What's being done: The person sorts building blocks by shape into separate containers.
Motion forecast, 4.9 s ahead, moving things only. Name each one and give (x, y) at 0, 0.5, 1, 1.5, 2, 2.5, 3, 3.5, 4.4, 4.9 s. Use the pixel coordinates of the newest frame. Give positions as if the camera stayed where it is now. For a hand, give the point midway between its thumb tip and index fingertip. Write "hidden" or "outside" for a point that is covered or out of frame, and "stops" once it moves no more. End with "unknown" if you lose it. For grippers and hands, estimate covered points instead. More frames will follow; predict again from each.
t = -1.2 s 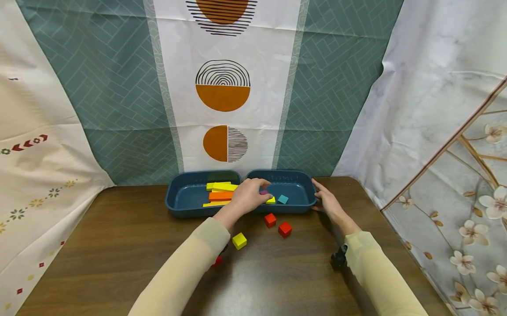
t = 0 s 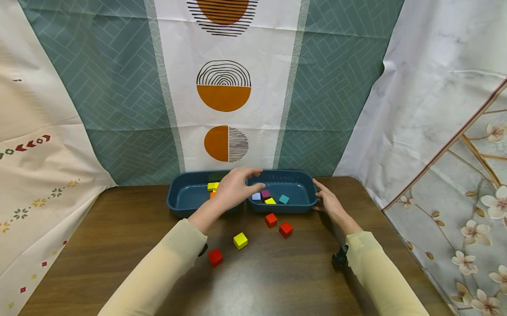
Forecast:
left hand: (262, 179) (250, 184) (237, 194) (226, 210) (216, 235) (213, 248) (212, 254) (213, 258) stops

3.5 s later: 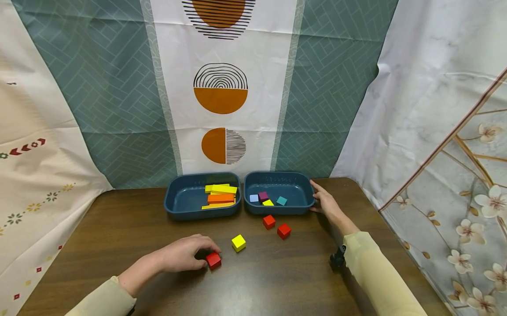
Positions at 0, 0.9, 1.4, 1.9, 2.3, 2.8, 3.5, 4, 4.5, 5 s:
red cube: (213, 261) (213, 261) (214, 262) (213, 259) (214, 253) (214, 245) (222, 229) (230, 217) (239, 204) (250, 197)
left hand: (211, 260) (210, 260) (210, 261) (209, 258) (209, 253) (209, 246) (216, 231) (225, 219) (234, 206) (246, 199)

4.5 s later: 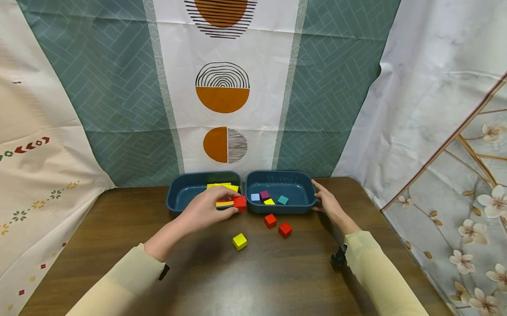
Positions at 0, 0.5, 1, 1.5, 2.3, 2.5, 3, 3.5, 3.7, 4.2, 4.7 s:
red cube: (240, 203) (251, 196) (260, 190) (266, 185) (273, 184) (274, 183) (274, 183) (276, 184) (277, 192) (279, 185) (279, 185)
left hand: (236, 205) (247, 198) (256, 192) (262, 187) (269, 184) (271, 185) (271, 185) (274, 184) (273, 182) (270, 180) (268, 179)

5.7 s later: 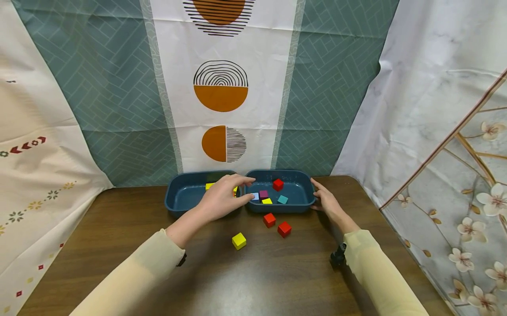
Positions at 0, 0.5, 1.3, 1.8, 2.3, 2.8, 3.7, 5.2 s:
yellow cube: (239, 241) (239, 241) (239, 241) (239, 241) (239, 241) (239, 241) (238, 243) (243, 222)
left hand: (252, 190) (242, 200) (236, 220) (234, 234) (234, 238) (237, 239) (235, 242) (239, 224)

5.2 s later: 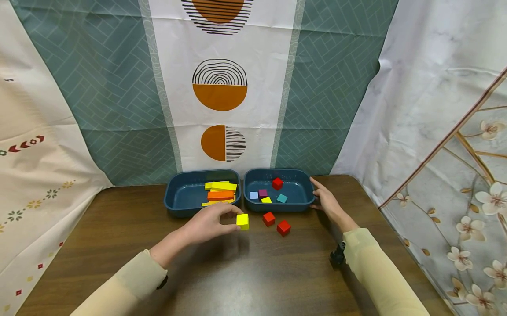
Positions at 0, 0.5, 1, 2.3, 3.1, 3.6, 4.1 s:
yellow cube: (242, 221) (246, 208) (251, 200) (268, 178) (272, 182) stops
left hand: (239, 223) (242, 211) (249, 201) (265, 179) (269, 183) stops

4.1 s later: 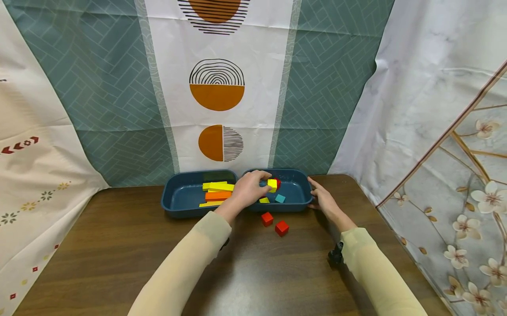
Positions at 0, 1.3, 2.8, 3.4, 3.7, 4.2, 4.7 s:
left hand: (269, 183) (273, 191) (282, 228) (280, 232) (280, 232) (281, 228) (281, 221)

